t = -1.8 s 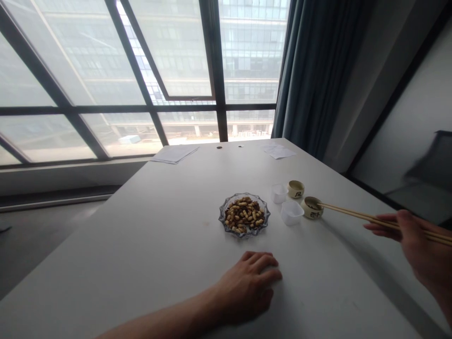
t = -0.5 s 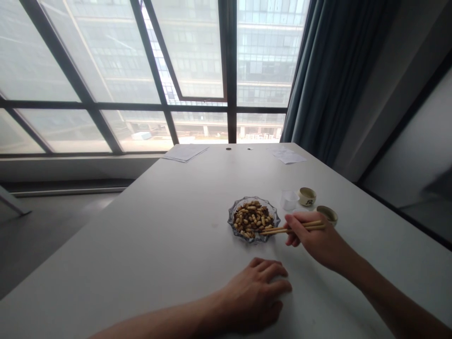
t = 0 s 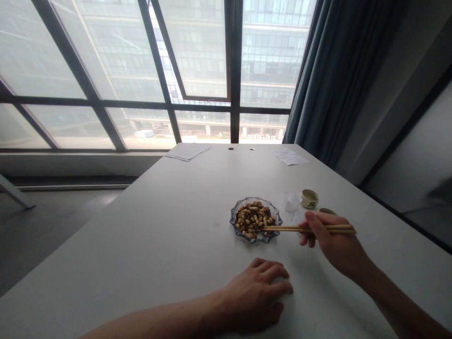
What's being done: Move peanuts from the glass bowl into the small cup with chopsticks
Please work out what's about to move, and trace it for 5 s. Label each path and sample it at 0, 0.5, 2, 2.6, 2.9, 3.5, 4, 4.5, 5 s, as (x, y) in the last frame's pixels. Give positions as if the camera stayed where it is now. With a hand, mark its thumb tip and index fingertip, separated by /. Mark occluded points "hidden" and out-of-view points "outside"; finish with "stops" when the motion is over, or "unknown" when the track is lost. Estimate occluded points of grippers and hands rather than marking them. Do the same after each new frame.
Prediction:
pair of wooden chopsticks: (309, 229) (393, 231) (297, 235) (306, 231) (296, 228) (345, 224) (399, 235) (340, 222) (296, 226)
right hand: (302, 212)/(298, 231) (411, 228)/(402, 228) (286, 229)/(294, 248) (296, 220)/(301, 242) (284, 219)/(292, 240) (338, 208)/(329, 217) (391, 219)/(390, 228) (333, 208)/(324, 220) (283, 216)/(290, 235)

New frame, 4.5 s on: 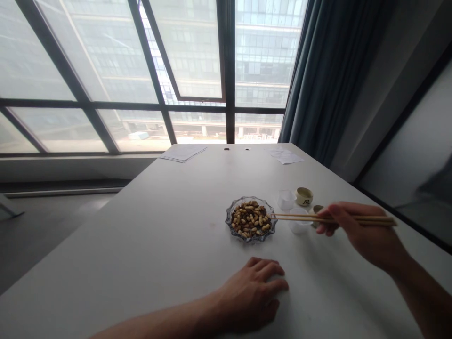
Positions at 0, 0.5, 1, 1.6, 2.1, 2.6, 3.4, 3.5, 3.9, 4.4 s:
pair of wooden chopsticks: (332, 218) (290, 224) (297, 219) (293, 224) (299, 221) (379, 218) (382, 225) (382, 221) (303, 231) (295, 228)
right hand: (324, 205)/(317, 217) (277, 214)/(284, 233) (287, 205)/(286, 219) (283, 215)/(286, 228) (295, 206)/(291, 220) (391, 211)/(380, 218) (376, 209)/(376, 219) (376, 208)/(375, 217) (298, 221)/(296, 238) (291, 216)/(286, 230)

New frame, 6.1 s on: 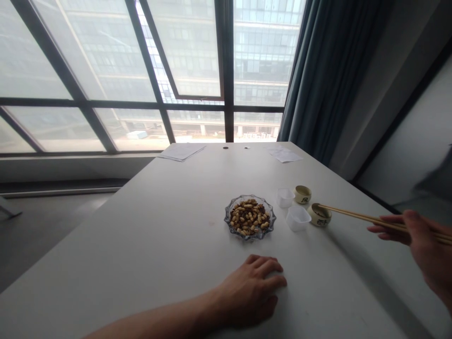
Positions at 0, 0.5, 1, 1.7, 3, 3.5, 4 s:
pair of wooden chopsticks: (385, 223) (291, 209) (285, 213) (289, 213) (270, 220) (305, 207) (374, 209)
right hand: (384, 206)/(380, 217) (276, 200)/(284, 215) (269, 204)/(278, 219) (274, 204)/(283, 219) (253, 212)/(274, 231) (294, 190)/(293, 208) (397, 196)/(378, 204)

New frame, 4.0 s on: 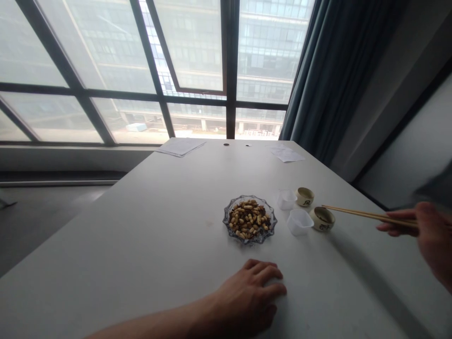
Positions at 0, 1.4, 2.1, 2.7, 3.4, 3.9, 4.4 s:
pair of wooden chopsticks: (383, 218) (293, 225) (296, 226) (310, 223) (359, 229) (393, 233) (394, 238)
right hand: (409, 206)/(387, 213) (280, 213)/(289, 237) (285, 215)/(284, 231) (308, 207)/(302, 219) unknown

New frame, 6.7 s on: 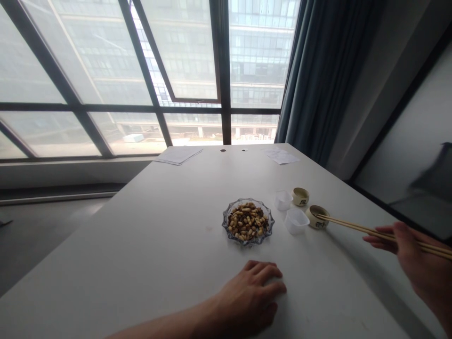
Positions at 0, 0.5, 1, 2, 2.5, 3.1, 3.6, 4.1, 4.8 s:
pair of wooden chopsticks: (383, 235) (386, 238) (383, 241) (295, 232) (291, 235) (306, 228) (380, 225) (387, 235) (380, 237)
right hand: (384, 221)/(379, 231) (396, 224)/(390, 237) (377, 238)/(377, 237) (288, 224)/(290, 241) (282, 227)/(284, 246) (308, 214)/(302, 229) (410, 215)/(388, 228) (384, 222)/(381, 228) (366, 220)/(358, 224)

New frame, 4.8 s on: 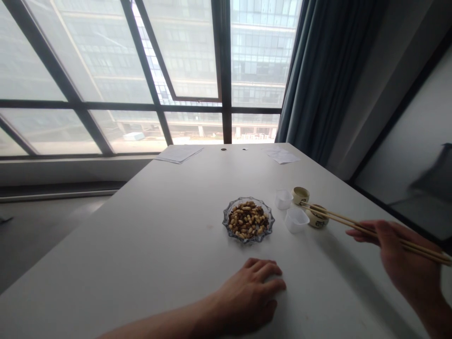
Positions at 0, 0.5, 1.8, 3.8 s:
pair of wooden chopsticks: (379, 234) (377, 230) (293, 226) (388, 229)
right hand: (365, 218)/(357, 222) (374, 225)/(370, 225) (292, 220)/(286, 230) (405, 224)/(387, 229)

